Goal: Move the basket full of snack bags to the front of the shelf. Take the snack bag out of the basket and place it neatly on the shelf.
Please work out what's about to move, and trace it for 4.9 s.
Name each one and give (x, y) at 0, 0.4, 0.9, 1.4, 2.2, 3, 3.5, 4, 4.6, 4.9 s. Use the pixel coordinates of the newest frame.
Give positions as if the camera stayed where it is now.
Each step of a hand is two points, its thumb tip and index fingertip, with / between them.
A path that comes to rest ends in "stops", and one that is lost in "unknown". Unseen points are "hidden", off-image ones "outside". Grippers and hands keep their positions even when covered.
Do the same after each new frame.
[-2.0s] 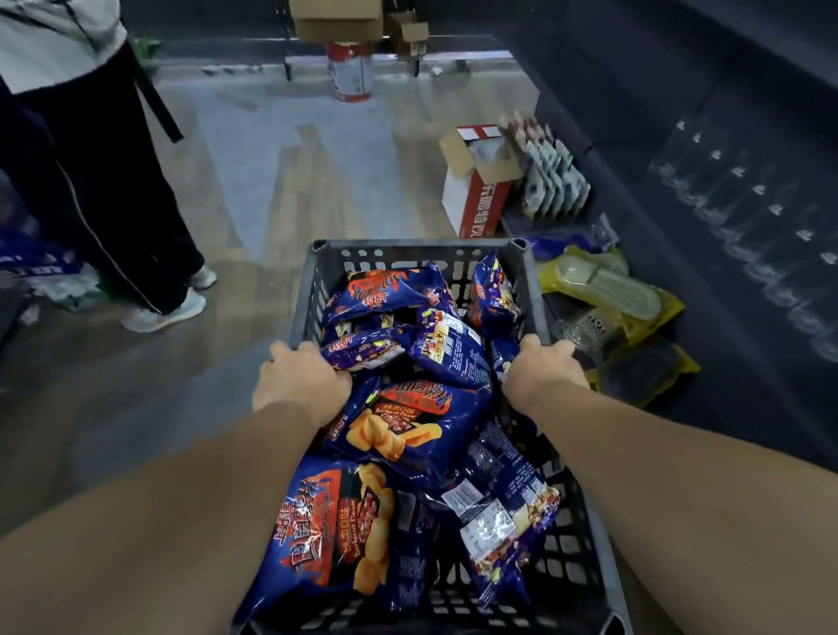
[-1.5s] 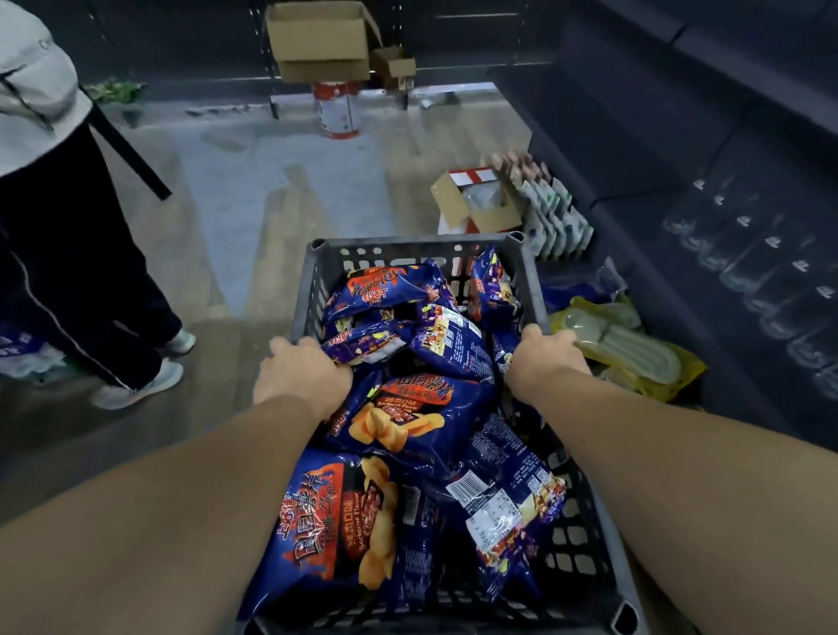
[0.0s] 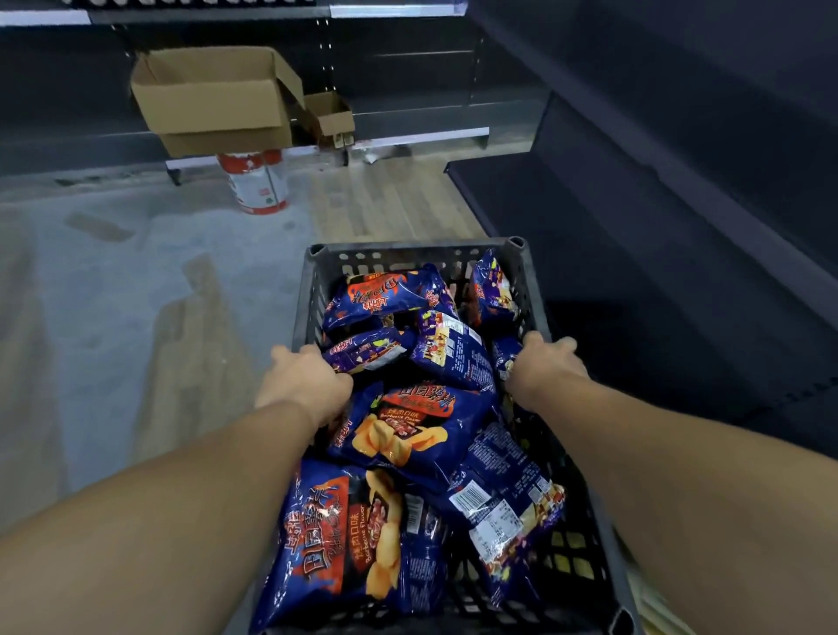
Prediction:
black plastic basket: (426, 422) (438, 363) (453, 334) (454, 334) (453, 332) (457, 327) (455, 334) stops
left hand: (340, 369)/(312, 370) (368, 304)/(346, 306) (394, 295)/(371, 295) (398, 290)/(378, 295) (402, 292)/(383, 297) (417, 286)/(392, 279) (437, 239)/(416, 236) (434, 213)/(430, 217) (406, 207)/(407, 207) (421, 201)/(423, 199)
right hand: (528, 381)/(537, 343) (518, 309)/(527, 279) (511, 275)/(515, 255) (506, 283)/(514, 264) (507, 285)/(512, 267) (497, 278)/(501, 259) (486, 236)/(489, 223) (470, 222)/(481, 222) (451, 223)/(467, 228) (459, 231)/(479, 234)

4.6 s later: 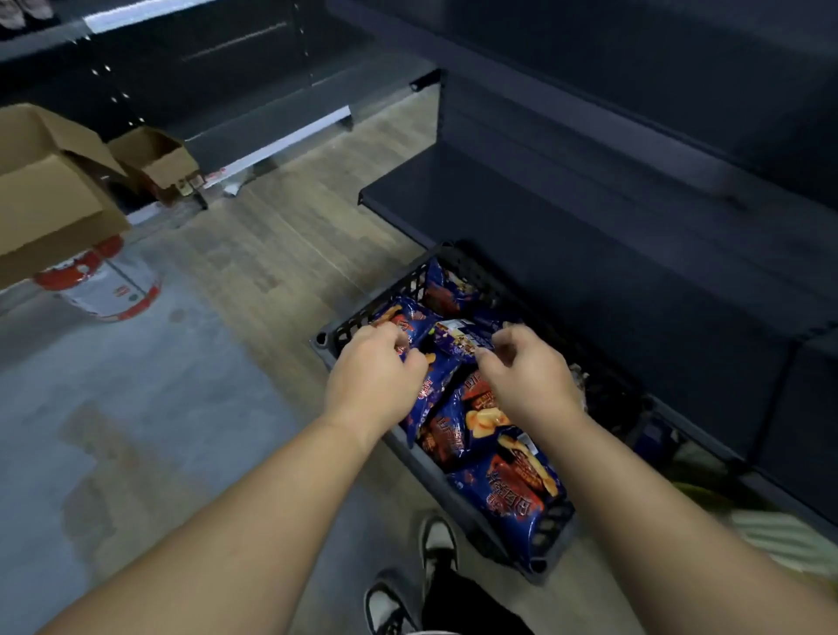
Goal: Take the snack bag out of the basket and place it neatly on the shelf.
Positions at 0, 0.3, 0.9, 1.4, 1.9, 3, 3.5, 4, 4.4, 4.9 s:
blue snack bag: (397, 322) (397, 322) (397, 322) (397, 322) (397, 322) (394, 322) (391, 338) (400, 295) (419, 248) (396, 151)
blue snack bag: (429, 393) (429, 393) (429, 393) (429, 393) (429, 393) (449, 371) (445, 371) (469, 347) (491, 299) (488, 204)
left hand: (411, 342)/(404, 334) (415, 314)/(409, 303) (416, 292)/(421, 284) (417, 332)/(449, 313) (387, 362)/(431, 358) (431, 339)/(424, 320) (386, 358)/(422, 326) (406, 318)/(423, 288) (436, 264)/(446, 238) (415, 172)/(437, 150)
right hand: (483, 340)/(494, 327) (481, 332)/(497, 316) (473, 322)/(498, 318) (437, 363)/(478, 369) (419, 372)/(468, 376) (453, 370)/(484, 368) (451, 371)/(479, 361) (476, 345)/(499, 326) (499, 300)/(512, 285) (500, 196)/(516, 182)

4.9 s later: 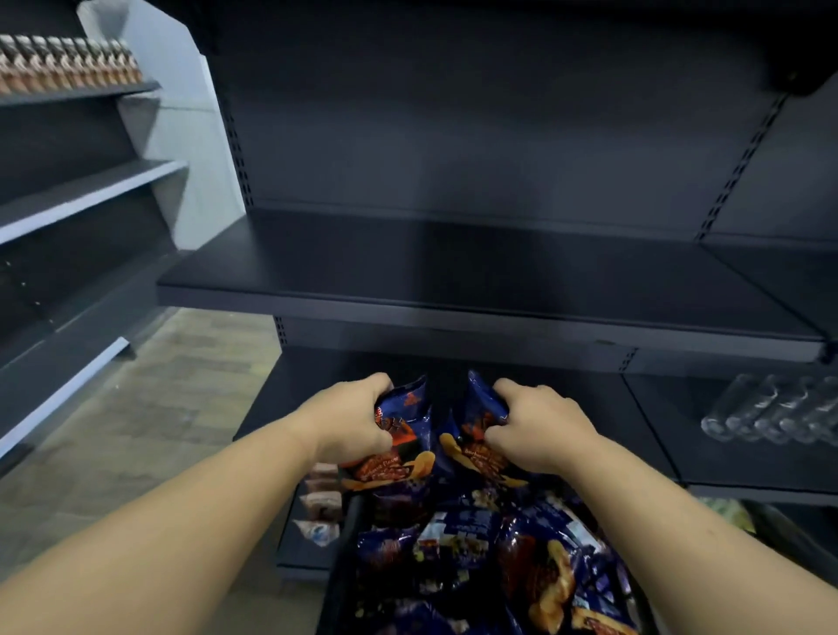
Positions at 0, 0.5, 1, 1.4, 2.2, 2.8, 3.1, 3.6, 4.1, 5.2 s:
blue snack bag: (390, 439) (292, 356) (286, 252) (283, 218) (287, 198) (293, 199) (291, 197) (286, 189) (279, 198) (279, 198)
blue snack bag: (482, 435) (412, 366) (407, 246) (384, 215) (357, 204) (358, 207) (358, 206) stops
left hand: (389, 435)/(392, 403) (274, 339)/(296, 297) (269, 222)/(273, 187) (285, 192)/(273, 163) (285, 177)/(289, 156) (296, 176)/(295, 150) (292, 178)/(291, 135) (302, 165)/(303, 147) (365, 179)/(357, 179) (424, 407)/(423, 402)
right hand: (487, 423)/(487, 403) (409, 353)/(405, 327) (395, 218)/(393, 201) (352, 183)/(364, 156) (329, 179)/(341, 160) (347, 177)/(343, 148) (345, 175)/(341, 142) (335, 176)/(339, 142) (373, 188)/(390, 172) (473, 404)/(487, 390)

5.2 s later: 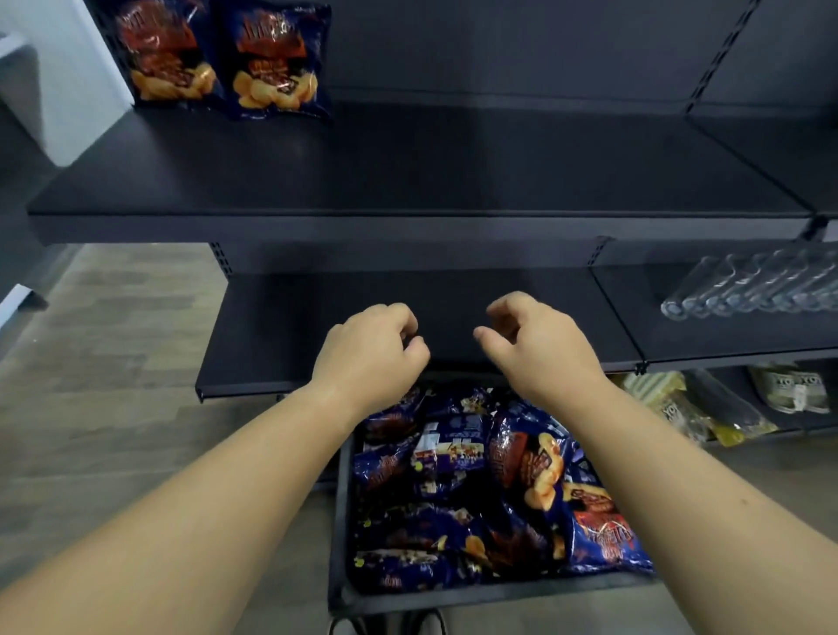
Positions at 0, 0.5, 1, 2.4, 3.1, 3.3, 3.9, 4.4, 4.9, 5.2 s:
blue snack bag: (384, 467) (384, 467) (384, 467) (414, 472) (451, 507) (452, 508) (437, 466) (343, 416) (221, 309) (199, 185)
blue snack bag: (526, 461) (526, 461) (526, 461) (517, 470) (520, 464) (522, 468) (526, 441) (460, 392) (387, 289) (368, 161)
left hand: (420, 330)/(416, 324) (450, 395)/(442, 373) (473, 463)/(455, 420) (415, 457)/(406, 447) (474, 472)/(450, 433) (475, 487)/(451, 439) (456, 452)/(444, 399) (363, 410)/(357, 339) (236, 311)/(220, 231) (209, 168)/(182, 84)
right hand: (475, 321)/(487, 302) (509, 375)/(515, 361) (535, 423)/(536, 397) (510, 458)/(526, 405) (514, 452)/(497, 408) (522, 471)/(493, 418) (524, 440)/(520, 403) (437, 401)/(449, 342) (349, 294)/(373, 224) (336, 157)/(356, 83)

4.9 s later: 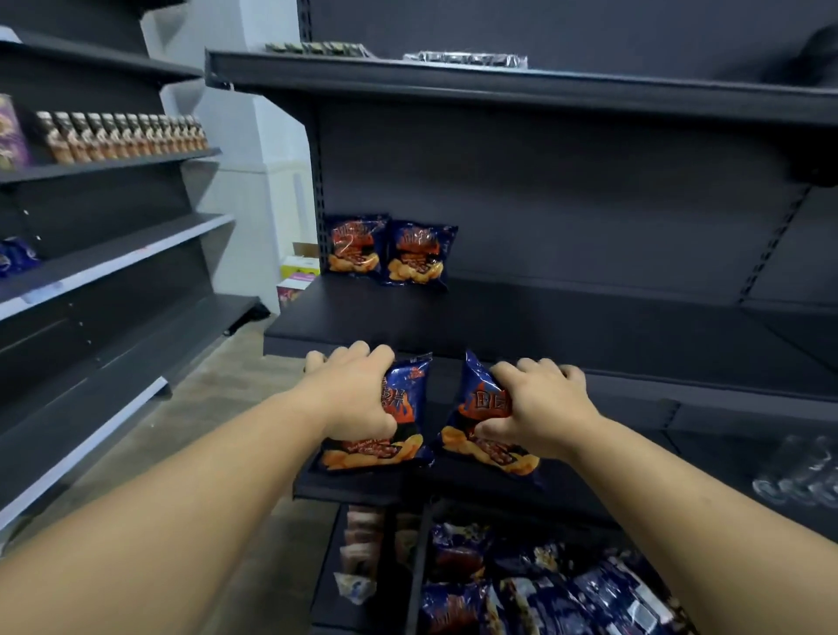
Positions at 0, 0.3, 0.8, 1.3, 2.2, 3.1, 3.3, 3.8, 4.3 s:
blue snack bag: (377, 416) (387, 335) (350, 268) (354, 255) stops
blue snack bag: (492, 419) (489, 333) (449, 277) (415, 267) stops
left hand: (396, 418)/(393, 365) (401, 330)/(396, 287) (357, 263)/(359, 220) (365, 260)/(365, 220) (362, 259)/(369, 209) (419, 247)/(411, 234) (472, 266)/(459, 258) (566, 337)/(548, 314) (543, 451)/(528, 450)
right hand: (469, 418)/(487, 372) (473, 330)/(487, 290) (436, 271)/(449, 234) (399, 261)/(409, 226) (400, 259)/(413, 210) (432, 256)/(448, 223) (487, 275)/(499, 240) (598, 336)/(604, 320) (579, 455)/(589, 453)

